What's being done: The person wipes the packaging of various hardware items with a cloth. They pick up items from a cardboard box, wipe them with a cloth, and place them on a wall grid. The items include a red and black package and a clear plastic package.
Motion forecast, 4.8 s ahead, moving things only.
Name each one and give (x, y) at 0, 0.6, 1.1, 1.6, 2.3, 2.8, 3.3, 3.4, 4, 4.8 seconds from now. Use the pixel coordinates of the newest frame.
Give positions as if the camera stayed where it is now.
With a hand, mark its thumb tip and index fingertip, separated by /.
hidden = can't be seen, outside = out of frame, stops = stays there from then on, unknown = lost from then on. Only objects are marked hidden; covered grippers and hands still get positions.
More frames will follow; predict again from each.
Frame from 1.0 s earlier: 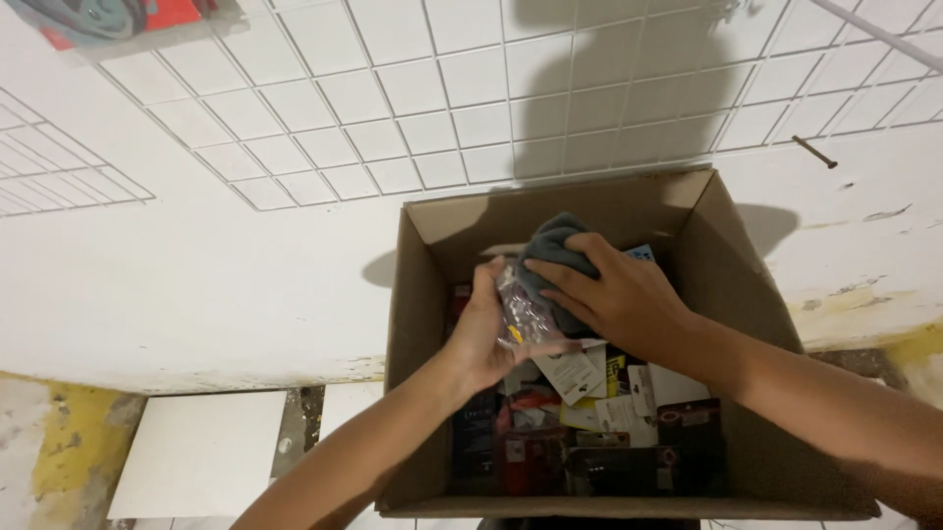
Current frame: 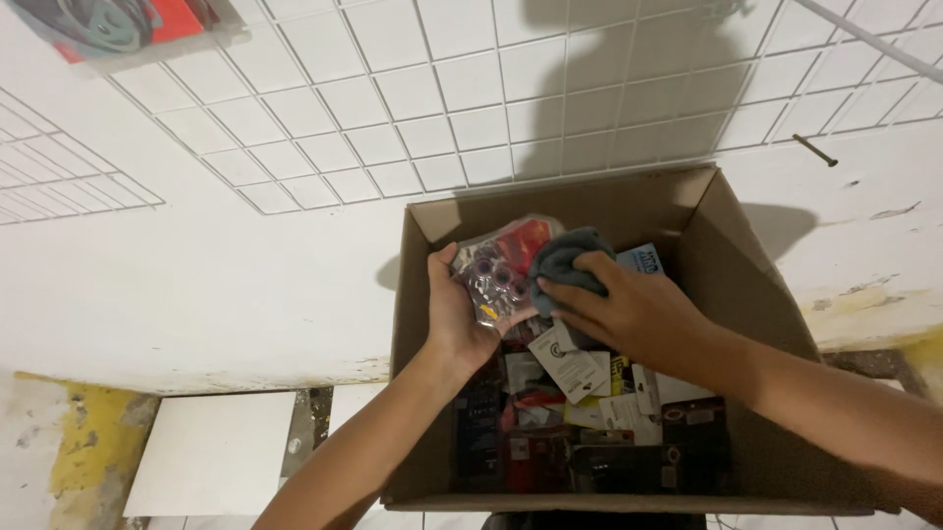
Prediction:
clear plastic package with red card: (507, 274) (507, 271) (512, 271) (507, 271) (516, 311) (518, 313) (513, 318) (513, 312) (505, 327) (530, 319)
grey cloth: (569, 271) (570, 263) (578, 263) (558, 275) (543, 265) (543, 255) (548, 262) (560, 270) (529, 266) (559, 264)
left hand: (454, 235)/(505, 237) (455, 242)/(500, 247) (457, 246)/(511, 246) (457, 258)/(512, 262) (484, 264)/(538, 284) (489, 257)/(528, 281) (490, 275)/(521, 287) (480, 269)/(513, 287) (477, 266)/(505, 275) (492, 256)/(539, 292)
right hand: (561, 307)/(548, 288) (551, 300)/(553, 277) (558, 299)/(568, 281) (552, 319)/(553, 296) (537, 288)/(533, 259) (528, 272)/(520, 254) (533, 276)/(532, 260) (545, 266)/(546, 249) (507, 299)/(496, 271) (544, 265)/(558, 253)

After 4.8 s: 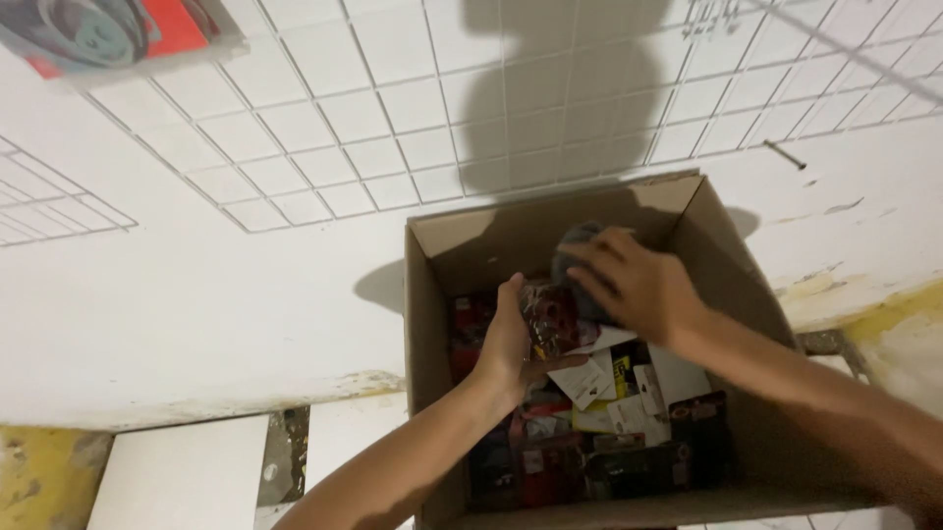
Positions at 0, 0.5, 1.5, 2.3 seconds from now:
clear plastic package with red card: (556, 319) (543, 322) (528, 325) (567, 264)
grey cloth: (581, 264) (573, 270) (557, 277) (542, 289)
left hand: (518, 261)/(557, 292) (521, 266)/(557, 290) (513, 278)/(523, 265) (498, 282)/(552, 279)
right hand: (567, 265)/(578, 252) (559, 296)/(546, 278) (554, 308)/(539, 285) (542, 345)/(527, 316)

